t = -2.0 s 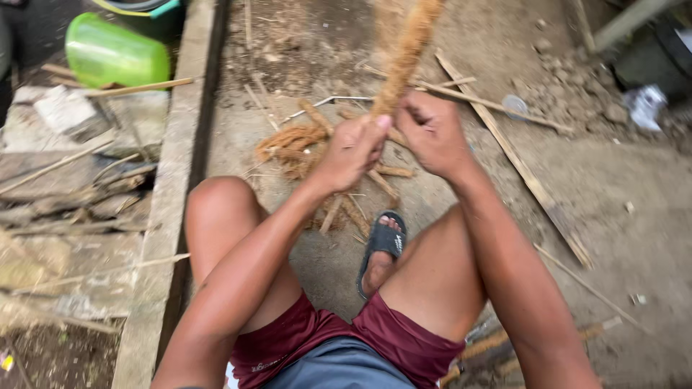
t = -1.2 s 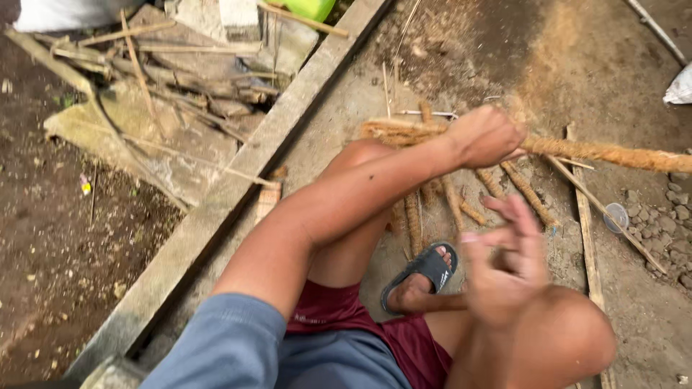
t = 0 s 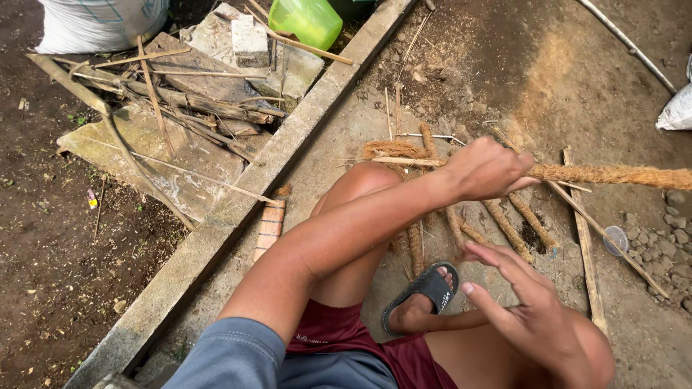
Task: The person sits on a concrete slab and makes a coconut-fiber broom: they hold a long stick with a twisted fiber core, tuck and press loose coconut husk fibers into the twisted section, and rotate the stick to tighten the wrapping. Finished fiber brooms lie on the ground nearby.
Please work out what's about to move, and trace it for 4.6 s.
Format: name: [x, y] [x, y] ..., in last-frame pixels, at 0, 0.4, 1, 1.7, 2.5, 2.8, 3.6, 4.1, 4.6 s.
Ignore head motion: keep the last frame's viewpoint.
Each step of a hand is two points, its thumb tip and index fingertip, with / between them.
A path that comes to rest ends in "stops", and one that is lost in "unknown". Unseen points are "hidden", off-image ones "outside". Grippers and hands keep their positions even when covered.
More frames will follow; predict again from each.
long stick wrapped in coconut fiber: [560, 173] [595, 132] [596, 137] [582, 129] [593, 144] [608, 149] [599, 155] [590, 155] [580, 149]
left hand: [542, 184]/[514, 168] [567, 158]/[532, 149] [548, 171]/[525, 182] [542, 154]/[512, 179] [543, 158]/[529, 175] [554, 173]/[558, 167] [540, 173]/[542, 170] [540, 170]/[539, 175] [541, 153]/[530, 178]
right hand: [468, 286]/[471, 242] [538, 247]/[554, 200] [518, 198]/[537, 156] [674, 198]/[641, 211] [562, 179]/[560, 185] [575, 183]/[572, 185] [572, 179]/[578, 187] [564, 180]/[576, 178] [570, 175]/[569, 188]

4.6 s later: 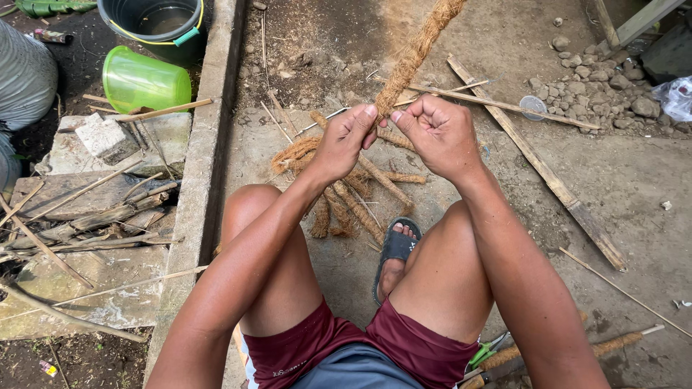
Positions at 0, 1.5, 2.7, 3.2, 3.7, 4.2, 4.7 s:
long stick wrapped in coconut fiber: [394, 89] [410, 99] [395, 94] [381, 83] [397, 94] [397, 97] [325, 84]
left hand: [371, 109]/[384, 129] [372, 120]/[375, 152] [385, 122]/[382, 129] [375, 110]/[376, 114] [376, 112]/[387, 107] [364, 105]/[372, 113] [345, 100]/[351, 101]
right hand: [397, 115]/[404, 124] [390, 137]/[390, 140] [395, 121]/[399, 127] [397, 121]/[399, 122] [394, 118]/[392, 112] [395, 120]/[396, 116] [368, 117]/[364, 119]

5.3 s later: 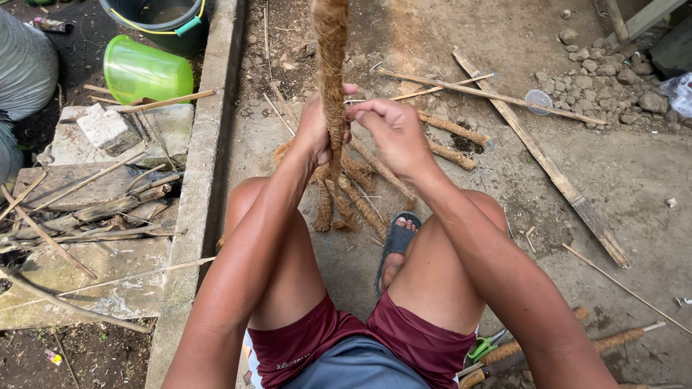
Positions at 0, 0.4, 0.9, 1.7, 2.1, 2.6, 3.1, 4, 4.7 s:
long stick wrapped in coconut fiber: [332, 86] [340, 99] [384, 75] [383, 88] [397, 77] [402, 85] [392, 80] [399, 84] [392, 83]
left hand: [336, 78]/[354, 88] [367, 116]/[380, 130] [366, 95]/[377, 101] [362, 92]/[380, 116] [373, 99]/[377, 94] [382, 110]/[380, 105] [378, 102]/[371, 103] [380, 108]/[385, 114] [371, 103]/[380, 84]
right hand: [359, 114]/[346, 117] [345, 153]/[341, 129] [380, 96]/[383, 87] [382, 114]/[385, 117] [386, 111]/[388, 104] [398, 105]/[407, 114] [395, 103]/[401, 101] [393, 113]/[403, 109] [394, 112]/[398, 98]

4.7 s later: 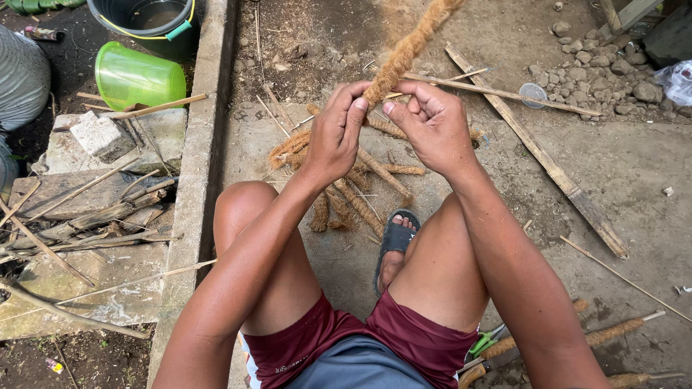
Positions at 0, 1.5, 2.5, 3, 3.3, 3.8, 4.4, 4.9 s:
long stick wrapped in coconut fiber: [385, 80] [387, 89] [379, 91] [379, 90] [371, 83] [379, 86] [374, 83] [376, 89]
left hand: [364, 101]/[373, 82] [378, 109]/[379, 81] [369, 108]/[374, 83] [379, 108]/[378, 86] [369, 102]/[373, 81] [373, 108]/[376, 86] [371, 103]/[372, 86] [369, 105]/[375, 106]
right hand: [388, 109]/[391, 95] [385, 103]/[387, 100] [392, 104]/[396, 111] [393, 102]/[396, 78] [428, 82]/[420, 66] [399, 100]/[414, 119] [391, 100]/[396, 109] [387, 101]/[388, 111]

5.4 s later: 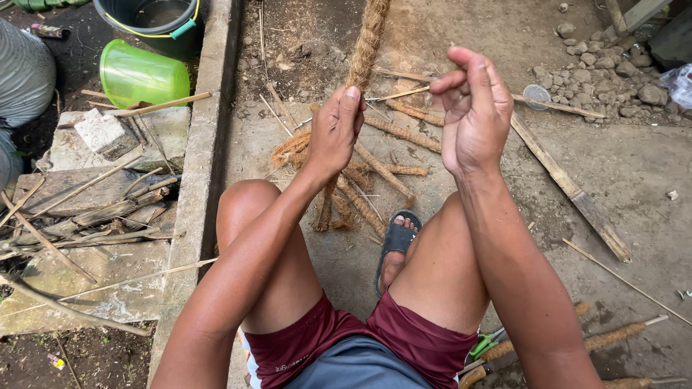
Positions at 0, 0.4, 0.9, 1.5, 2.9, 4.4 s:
long stick wrapped in coconut fiber: [357, 82] [354, 83] [378, 87] [380, 87] [383, 89] [369, 91]
left hand: [352, 91]/[362, 115] [347, 90]/[361, 115] [366, 109]/[380, 112] [369, 104]/[382, 114] [383, 107]/[391, 96] [365, 99]/[379, 90]
right hand: [473, 63]/[447, 61] [391, 116]/[416, 145] [403, 101]/[430, 129] [403, 105]/[429, 134] [404, 100]/[424, 123] [404, 110]/[399, 103]

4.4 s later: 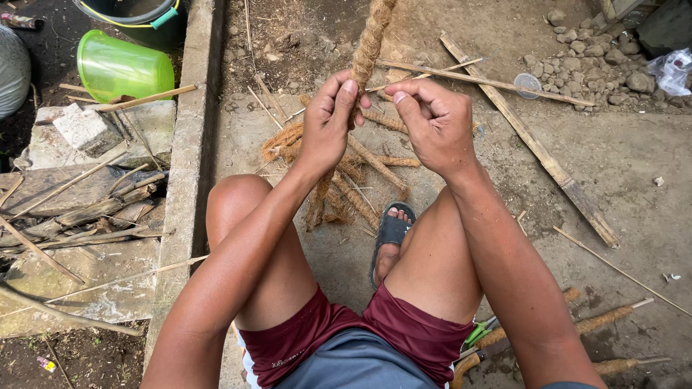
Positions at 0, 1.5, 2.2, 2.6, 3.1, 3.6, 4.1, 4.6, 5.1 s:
long stick wrapped in coconut fiber: [359, 78] [394, 94] [395, 92] [407, 90] [380, 89] [355, 75] [363, 77] [366, 76] [369, 84]
left hand: [355, 87]/[369, 77] [387, 117]/[391, 111] [385, 113]/[389, 95] [385, 118]/[394, 126] [377, 108]/[371, 100] [351, 84]/[361, 99] [360, 91]/[365, 80] [357, 90]/[363, 84] [366, 100]/[367, 88]
right hand: [395, 97]/[389, 89] [444, 60]/[441, 86] [437, 64]/[434, 83] [430, 59]/[413, 75] [423, 64]/[418, 78] [418, 72]/[399, 89] [381, 102]/[393, 122] [379, 97]/[393, 122] [379, 102]/[381, 92]

